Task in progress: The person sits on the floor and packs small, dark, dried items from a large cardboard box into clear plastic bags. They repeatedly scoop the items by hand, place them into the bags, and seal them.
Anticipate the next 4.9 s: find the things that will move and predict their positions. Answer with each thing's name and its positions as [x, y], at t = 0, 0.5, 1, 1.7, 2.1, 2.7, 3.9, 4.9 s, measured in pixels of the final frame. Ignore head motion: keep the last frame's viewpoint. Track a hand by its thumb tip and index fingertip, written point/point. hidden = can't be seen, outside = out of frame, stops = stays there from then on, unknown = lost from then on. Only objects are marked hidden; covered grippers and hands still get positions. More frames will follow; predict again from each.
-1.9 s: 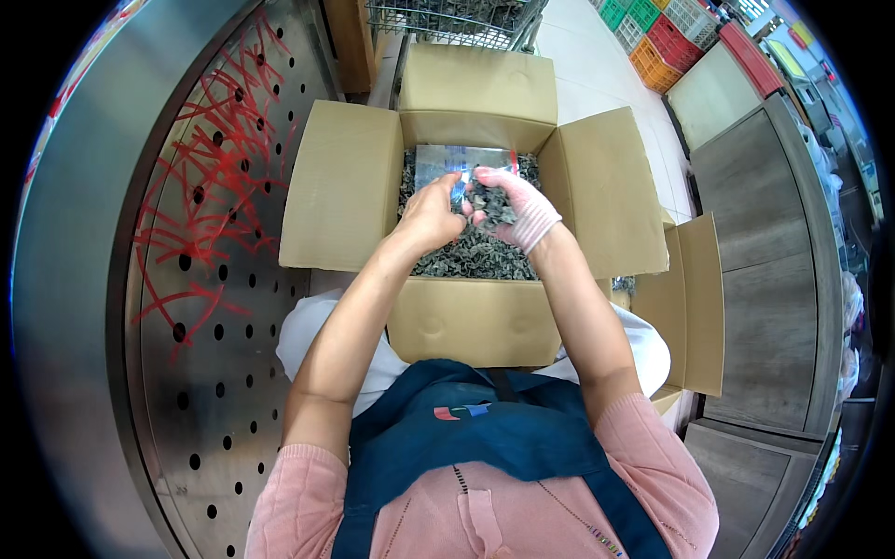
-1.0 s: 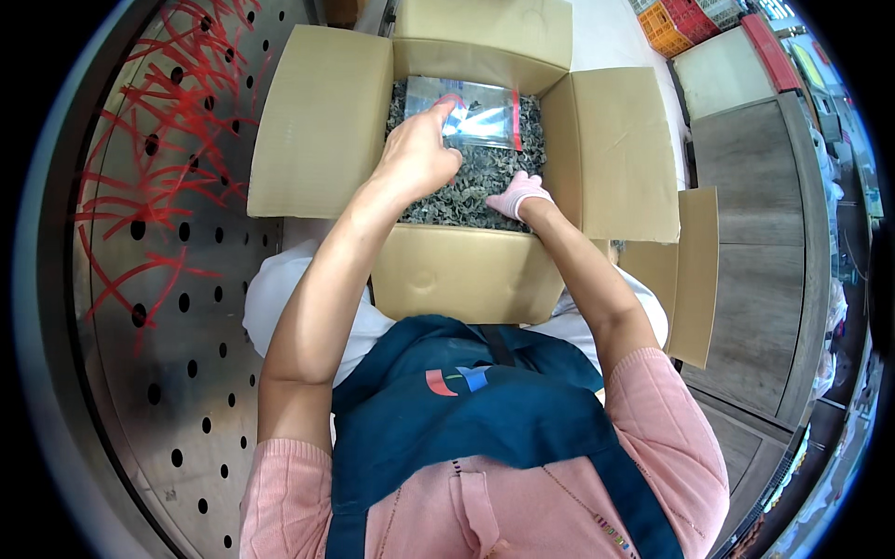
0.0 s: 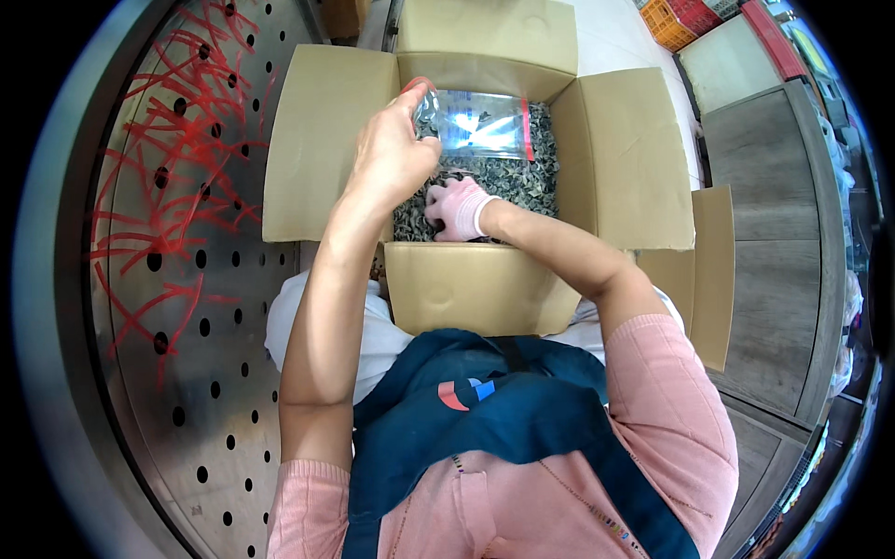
clear plastic bag with red strip: [428, 129] [443, 125] [465, 148] [466, 177] [462, 179] [460, 170] [491, 166] [492, 154]
left hand: [422, 144]/[417, 90] [434, 140]/[433, 83] [456, 161]/[456, 107] [454, 184]/[456, 145] [457, 186]/[454, 144] [462, 184]/[466, 140] [474, 179]/[482, 125] [473, 182]/[470, 120]
right hand: [445, 242]/[441, 223] [492, 222]/[487, 212] [479, 232]/[473, 215] [495, 236]/[518, 191] [480, 244]/[507, 200] [491, 233]/[501, 200] [505, 132]/[495, 134] [496, 111]/[486, 116]

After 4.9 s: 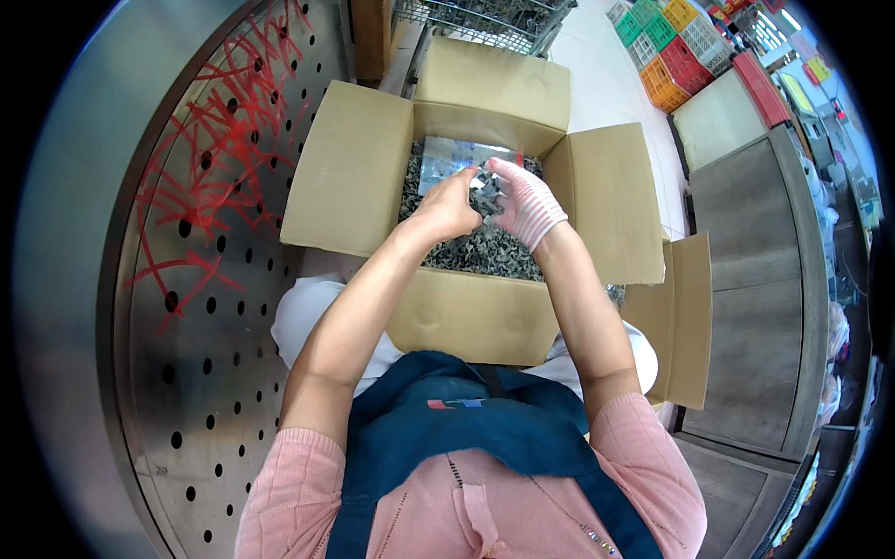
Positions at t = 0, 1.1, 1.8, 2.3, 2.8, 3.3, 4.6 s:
clear plastic bag with red strip: [485, 196] [518, 187] [503, 175] [478, 201] [452, 217] [443, 218] [443, 220]
stack of empty clear plastic bags: [467, 165] [467, 165] [467, 165] [467, 165] [467, 171] [451, 175] [441, 221]
left hand: [468, 219]/[469, 165] [518, 96]/[523, 53] [510, 175]/[488, 141] [431, 145]/[433, 144] [426, 192]/[446, 185] [419, 203]/[438, 185] [423, 214]/[444, 195]
right hand: [491, 157]/[483, 163] [534, 200]/[508, 184] [545, 192]/[499, 163] [517, 199]/[483, 184] [499, 187]/[528, 182] [490, 168]/[489, 173] [467, 191]/[465, 182]

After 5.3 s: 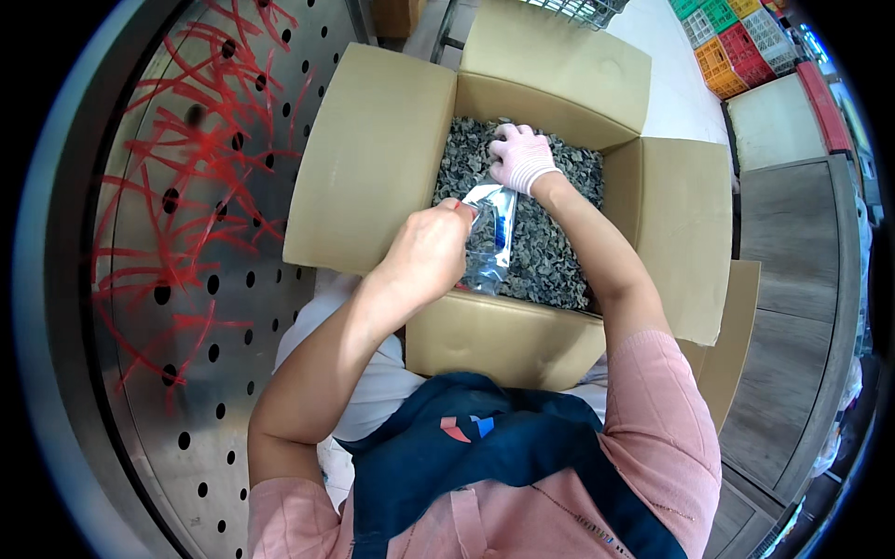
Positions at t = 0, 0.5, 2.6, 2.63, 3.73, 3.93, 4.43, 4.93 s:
clear plastic bag with red strip: [471, 238] [478, 240] [495, 230] [496, 233] [504, 219] [507, 212] [510, 206] [495, 205]
left hand: [445, 238]/[464, 218] [454, 243]/[470, 229] [465, 226]/[494, 194] [464, 229]/[495, 199] [490, 208]/[492, 162] [477, 208]/[490, 171] [502, 225]/[509, 164] [497, 217]/[501, 164]
right hand: [497, 165]/[497, 156] [491, 152]/[480, 137] [542, 238]/[552, 219] [545, 225]/[559, 201] [532, 280]/[528, 240] [537, 268]/[536, 231] [562, 215]/[548, 169] [492, 184]/[500, 157]

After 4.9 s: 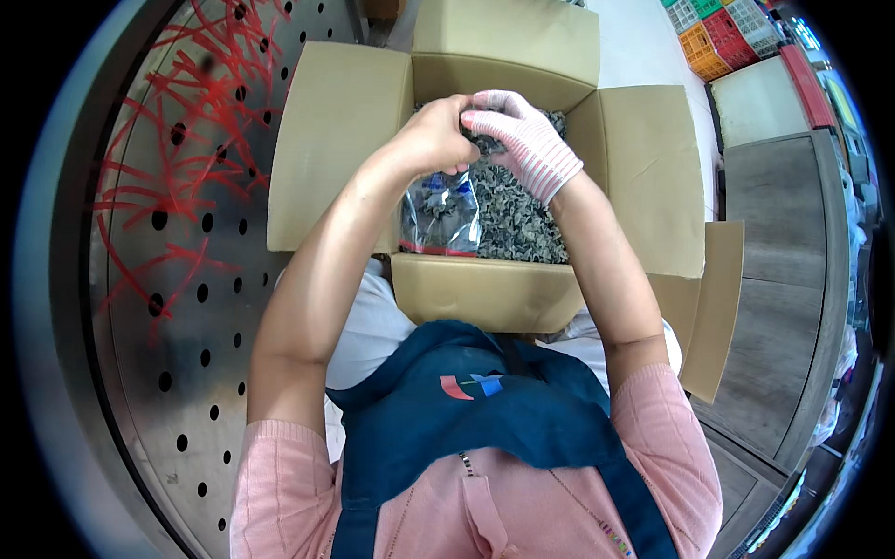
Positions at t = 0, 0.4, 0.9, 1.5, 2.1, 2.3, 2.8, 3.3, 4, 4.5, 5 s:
left hand: [474, 154]/[478, 111] [447, 140]/[449, 102] [440, 139]/[451, 99] [450, 146]/[459, 106] [447, 148]/[457, 109] [457, 152]/[465, 110] [460, 148]/[468, 109] [458, 146]/[470, 109] [460, 156]/[472, 101] [465, 156]/[462, 99] [454, 145]/[453, 93]
right hand: [467, 118]/[475, 101] [515, 134]/[515, 128] [496, 193]/[499, 177] [511, 145]/[535, 113] [506, 244]/[508, 200] [502, 250]/[504, 203] [516, 248]/[516, 211] [531, 227]/[531, 209] [503, 104]/[492, 105] [489, 72]/[479, 82] [504, 91]/[494, 97]

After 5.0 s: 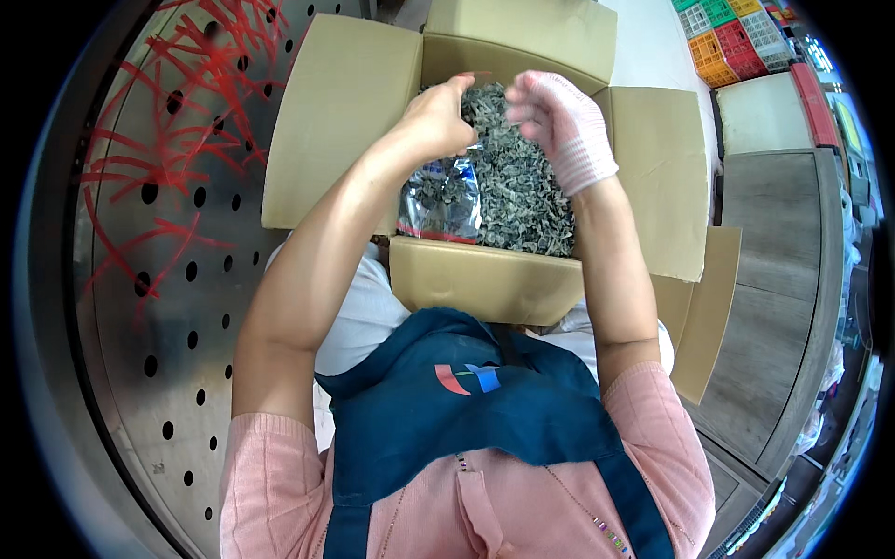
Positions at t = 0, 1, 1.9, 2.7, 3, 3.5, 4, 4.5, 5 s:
clear plastic bag with red strip: [482, 117] [481, 118] [481, 120] [489, 126] [492, 131] [515, 133] [581, 135] [594, 87] [554, 154]
left hand: [464, 130]/[466, 78] [457, 124]/[463, 71] [456, 133]/[465, 78] [456, 140]/[469, 84] [466, 143]/[479, 87] [482, 142]/[500, 90] [591, 87]/[635, 53] [621, 187]/[592, 74] [564, 232]/[556, 142]
right hand: [525, 80]/[512, 85] [421, 220]/[421, 206] [519, 133]/[520, 125] [521, 196]/[527, 179] [501, 119]/[506, 109] [545, 117]/[557, 106] [610, 167]/[555, 122] [615, 176]/[566, 108] [525, 236]/[535, 166]

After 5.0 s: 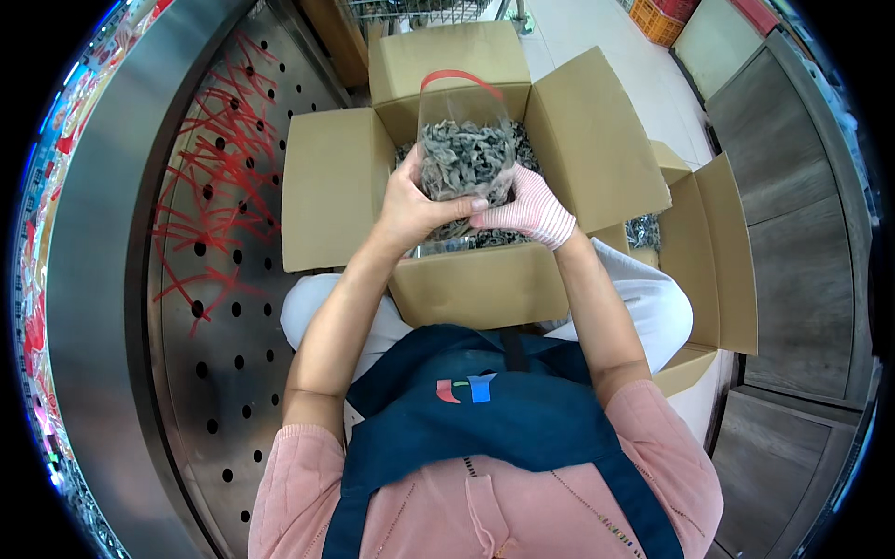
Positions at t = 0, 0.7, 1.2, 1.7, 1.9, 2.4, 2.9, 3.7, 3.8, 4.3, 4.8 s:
clear plastic bag with red strip: [464, 151] [461, 196] [462, 165] [464, 173] [471, 174] [475, 188] [482, 187] [481, 195] [480, 199] stops
left hand: [483, 201]/[456, 140] [426, 139]/[399, 100] [479, 234]/[459, 182] [478, 227]/[459, 175] [475, 211]/[458, 170] [484, 192]/[488, 161] [484, 172]/[491, 155] [488, 204]/[473, 167] [484, 201]/[471, 168] [479, 191]/[466, 163] [435, 149]/[449, 148]
right hand: [474, 224]/[472, 170] [477, 224]/[484, 190] [481, 237]/[483, 170] [479, 245]/[475, 190] [474, 239]/[475, 180] [471, 235]/[481, 191] [474, 232]/[484, 192] [503, 198]/[496, 176] [515, 182]/[507, 167] [516, 161]/[513, 155] [515, 154]/[504, 149]

